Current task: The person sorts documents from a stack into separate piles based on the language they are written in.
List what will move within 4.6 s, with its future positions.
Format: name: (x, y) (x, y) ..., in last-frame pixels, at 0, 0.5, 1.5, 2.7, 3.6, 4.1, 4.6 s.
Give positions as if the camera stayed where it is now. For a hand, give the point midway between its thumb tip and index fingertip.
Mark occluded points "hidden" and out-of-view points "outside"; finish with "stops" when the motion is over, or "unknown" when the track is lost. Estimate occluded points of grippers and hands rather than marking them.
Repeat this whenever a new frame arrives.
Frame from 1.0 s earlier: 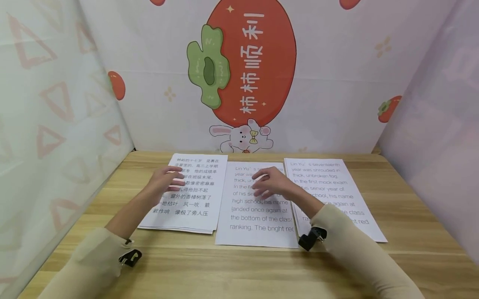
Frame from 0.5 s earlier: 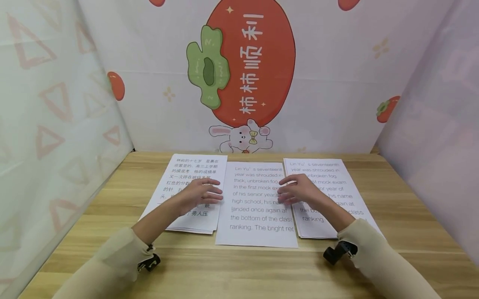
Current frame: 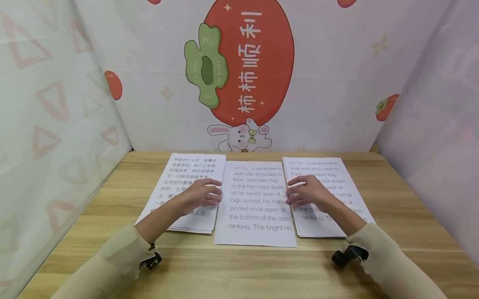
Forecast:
white sheet with English text: (254, 201) (254, 201) (254, 201) (252, 202) (253, 201) (260, 192) (267, 195)
left hand: (219, 189) (216, 187) (215, 185) (219, 186) (219, 186) (224, 186) (232, 186)

